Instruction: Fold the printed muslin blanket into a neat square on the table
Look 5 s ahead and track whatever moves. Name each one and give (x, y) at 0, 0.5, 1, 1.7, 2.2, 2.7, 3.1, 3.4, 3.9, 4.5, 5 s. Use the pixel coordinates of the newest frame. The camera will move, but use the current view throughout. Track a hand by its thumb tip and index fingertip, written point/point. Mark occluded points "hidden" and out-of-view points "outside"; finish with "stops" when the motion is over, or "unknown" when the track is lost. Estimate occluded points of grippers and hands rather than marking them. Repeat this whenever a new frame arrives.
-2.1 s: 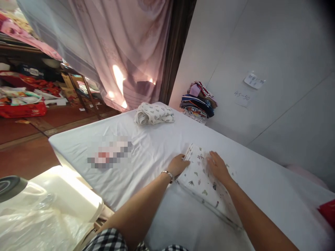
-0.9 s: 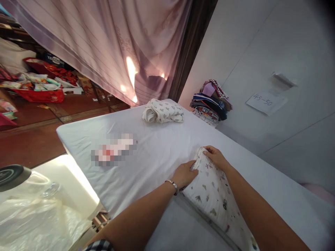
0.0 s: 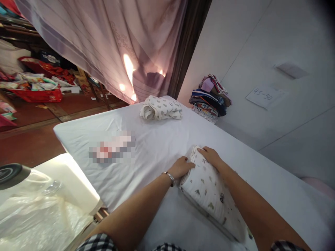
folded white printed muslin blanket: (209, 194) (212, 190) (217, 190) (219, 190) (227, 197) (216, 187) (220, 188) (220, 191) (217, 189) (217, 190) (219, 192)
left hand: (194, 165)/(188, 159) (193, 166)/(188, 161) (195, 167)/(190, 163) (197, 167)/(193, 164) (205, 175)/(204, 174) (197, 170)/(193, 167) (193, 154)/(194, 166) (192, 153)/(194, 166) (192, 159)/(190, 166) (189, 169)/(187, 160) (190, 158)/(188, 164)
right hand: (199, 149)/(201, 152) (216, 175)/(216, 165) (245, 199)/(247, 190) (246, 204)/(240, 196) (252, 206)/(249, 198) (242, 194)/(245, 186) (213, 199)/(217, 178) (192, 191)/(203, 170) (208, 186)/(206, 180) (207, 189)/(210, 176) (193, 194)/(195, 176)

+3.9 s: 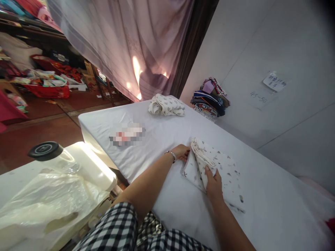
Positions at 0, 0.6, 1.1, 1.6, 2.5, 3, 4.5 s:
folded white printed muslin blanket: (215, 170) (215, 172) (216, 173) (217, 172) (213, 170) (210, 165) (193, 150)
left hand: (194, 147)/(192, 154) (191, 156)/(190, 150) (192, 147)/(190, 152) unknown
right hand: (208, 166)/(206, 164) (207, 168)/(209, 160) (195, 174)/(197, 159) (188, 176)/(191, 160) (241, 178)/(242, 177) (234, 188)/(228, 180) (207, 179)/(200, 171)

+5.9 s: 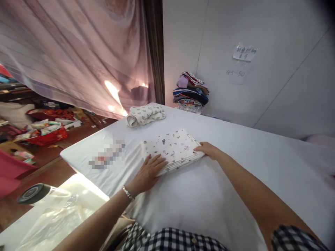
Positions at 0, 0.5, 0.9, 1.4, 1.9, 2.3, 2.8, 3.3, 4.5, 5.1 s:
folded white printed muslin blanket: (172, 149) (176, 158) stops
left hand: (157, 176)/(169, 164) (172, 175)/(178, 167) (207, 173)/(198, 171) (204, 182)/(200, 179) (204, 177)/(203, 181) (207, 186)/(204, 183) (202, 177)/(199, 180) (203, 178)/(201, 183) (203, 180)/(201, 182) (205, 184)/(205, 183)
right hand: (194, 151)/(194, 149) (205, 170)/(200, 166) (208, 172)/(206, 174) (209, 178)/(208, 180) (209, 181)/(208, 182) (209, 180)/(207, 181) (210, 183)/(209, 185) (208, 180)/(209, 184) (206, 183)/(208, 186) (209, 184)/(210, 185)

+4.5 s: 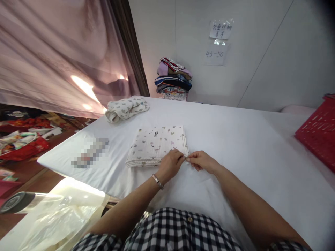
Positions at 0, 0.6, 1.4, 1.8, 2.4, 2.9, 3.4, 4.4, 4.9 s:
left hand: (184, 158)/(183, 160) (185, 161)/(186, 160) (182, 159)/(183, 157) (183, 160)/(184, 158) (185, 164)/(186, 159) (182, 160)/(183, 159) (180, 153)/(178, 153) (185, 163)/(185, 157) (181, 156)/(181, 152)
right hand: (187, 160)/(189, 162) (188, 160)/(190, 161) (188, 163)/(190, 165) (189, 160)/(192, 161) (190, 161)/(192, 162) (191, 160)/(196, 163) (192, 160)/(196, 161) (191, 160)/(192, 161) (190, 158)/(195, 162)

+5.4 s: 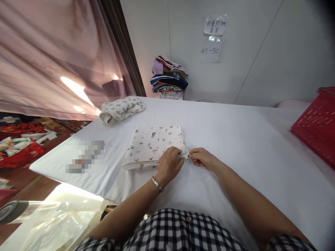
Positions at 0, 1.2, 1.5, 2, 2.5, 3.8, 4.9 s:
left hand: (180, 158)/(182, 155) (175, 151)/(177, 147) (175, 152)/(177, 147) (176, 154)/(178, 149) (176, 154)/(178, 149) (180, 158)/(182, 151) (171, 148)/(172, 142)
right hand: (188, 157)/(192, 158) (187, 158)/(192, 162) (183, 164)/(188, 162) (186, 159)/(187, 158) (191, 159)/(188, 154) (189, 155)/(191, 151) (182, 161)/(186, 161)

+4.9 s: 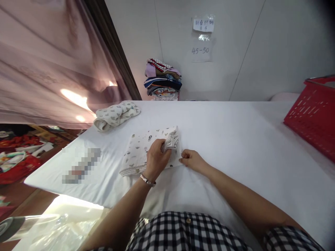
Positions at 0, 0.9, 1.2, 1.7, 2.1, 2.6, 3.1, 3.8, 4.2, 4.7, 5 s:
folded white printed muslin blanket: (151, 150) (154, 151) (155, 151) (154, 151) (155, 151) (157, 152) (158, 152) (161, 154) stops
left hand: (167, 149)/(167, 143) (174, 159)/(178, 154) (175, 160)/(180, 155) (178, 164)/(182, 158) (179, 164)/(183, 157) (167, 170)/(169, 161) (140, 176)/(144, 163) (133, 180)/(135, 168) (134, 177)/(135, 168) (151, 154)/(148, 143) (156, 147)/(155, 138)
right hand: (179, 161)/(183, 161) (183, 158)/(185, 154) (185, 156)/(185, 151) (181, 151)/(186, 141) (182, 152)/(185, 143) (183, 156)/(184, 144) (183, 156)/(185, 145) (188, 161)/(190, 147) (189, 166)/(191, 151) stops

